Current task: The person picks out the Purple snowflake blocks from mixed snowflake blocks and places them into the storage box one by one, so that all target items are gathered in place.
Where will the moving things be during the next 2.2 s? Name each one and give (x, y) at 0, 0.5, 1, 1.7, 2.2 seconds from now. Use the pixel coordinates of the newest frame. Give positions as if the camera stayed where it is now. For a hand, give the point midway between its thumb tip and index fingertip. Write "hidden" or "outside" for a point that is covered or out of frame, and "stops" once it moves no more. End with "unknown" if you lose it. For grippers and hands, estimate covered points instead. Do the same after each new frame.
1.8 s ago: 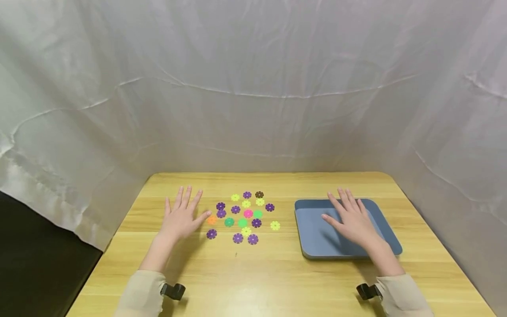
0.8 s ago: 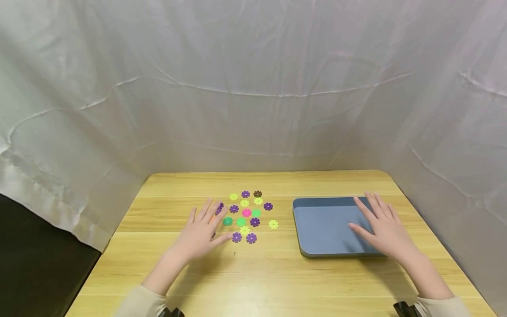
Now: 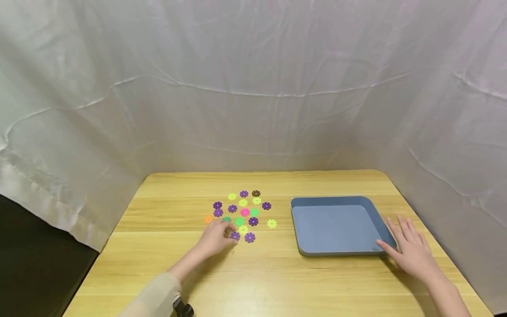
purple snowflake block: (235, 237) (235, 236) (235, 236) (238, 234) (252, 227)
left hand: (238, 236) (238, 238) (237, 235) (237, 231) (250, 226)

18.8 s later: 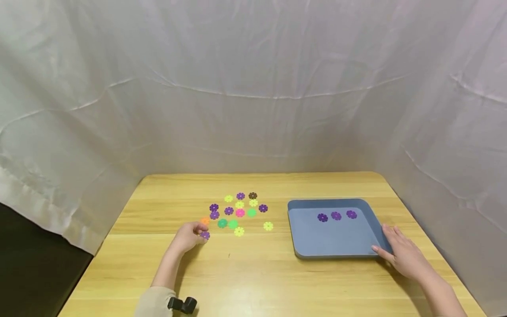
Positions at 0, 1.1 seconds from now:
purple snowflake block: (204, 235) (235, 218)
left hand: (207, 236) (234, 217)

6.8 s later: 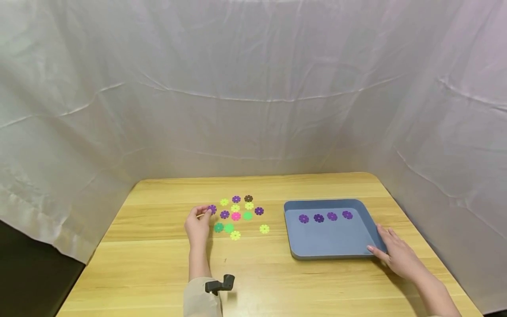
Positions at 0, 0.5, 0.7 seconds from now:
purple snowflake block: (212, 210) (231, 200) (249, 202)
left hand: (211, 208) (230, 199) (244, 200)

